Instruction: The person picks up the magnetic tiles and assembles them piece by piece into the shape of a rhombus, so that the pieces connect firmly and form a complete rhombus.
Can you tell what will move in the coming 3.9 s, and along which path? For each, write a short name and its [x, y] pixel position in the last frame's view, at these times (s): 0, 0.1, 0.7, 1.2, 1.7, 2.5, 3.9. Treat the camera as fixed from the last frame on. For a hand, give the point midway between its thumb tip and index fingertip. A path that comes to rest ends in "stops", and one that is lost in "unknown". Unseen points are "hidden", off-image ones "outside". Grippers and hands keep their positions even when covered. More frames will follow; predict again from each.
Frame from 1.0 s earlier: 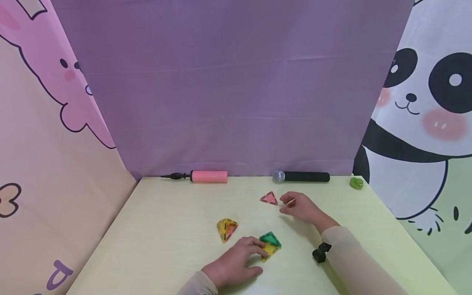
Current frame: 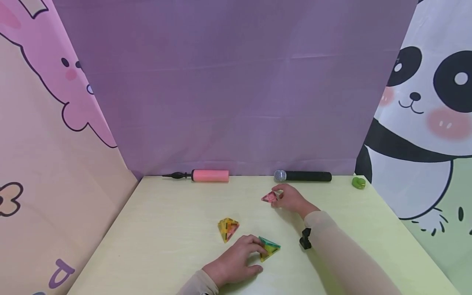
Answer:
pink triangular magnetic tile: [270, 197] [270, 198] [270, 198] [270, 197] [271, 199] [278, 200] [288, 216]
right hand: [280, 195] [280, 195] [278, 195] [277, 195] [278, 196] [287, 195] [297, 209]

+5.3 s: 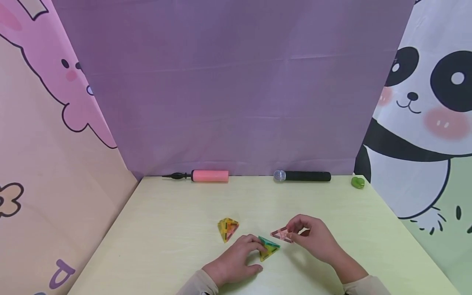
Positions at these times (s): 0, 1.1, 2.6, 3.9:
pink triangular magnetic tile: [282, 235] [281, 241] [274, 253] [270, 252]
right hand: [294, 229] [294, 232] [284, 245] [285, 243]

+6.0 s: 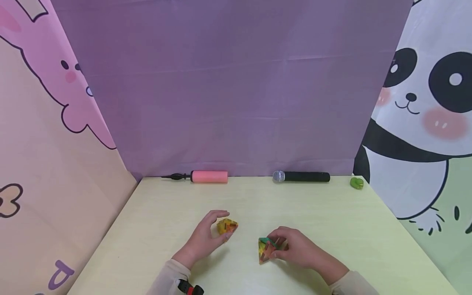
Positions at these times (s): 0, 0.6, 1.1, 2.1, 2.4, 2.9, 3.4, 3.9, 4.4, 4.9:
yellow and pink magnetic tile pyramid: [227, 227] [228, 229] [226, 230] [232, 244] [236, 246] [241, 249] [244, 251] [248, 254] stops
left hand: [239, 220] [236, 224] [236, 226] [243, 239] [246, 241] [250, 243] [252, 246] stops

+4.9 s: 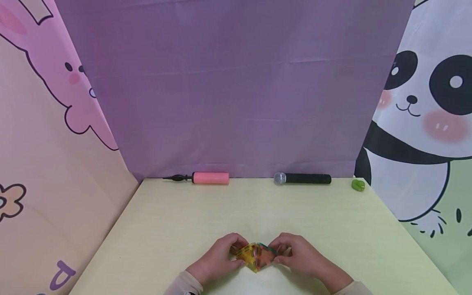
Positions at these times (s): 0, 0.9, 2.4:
pink triangular magnetic tile: [265, 257] [265, 255] [266, 248]
right hand: [279, 250] [280, 247] [282, 238]

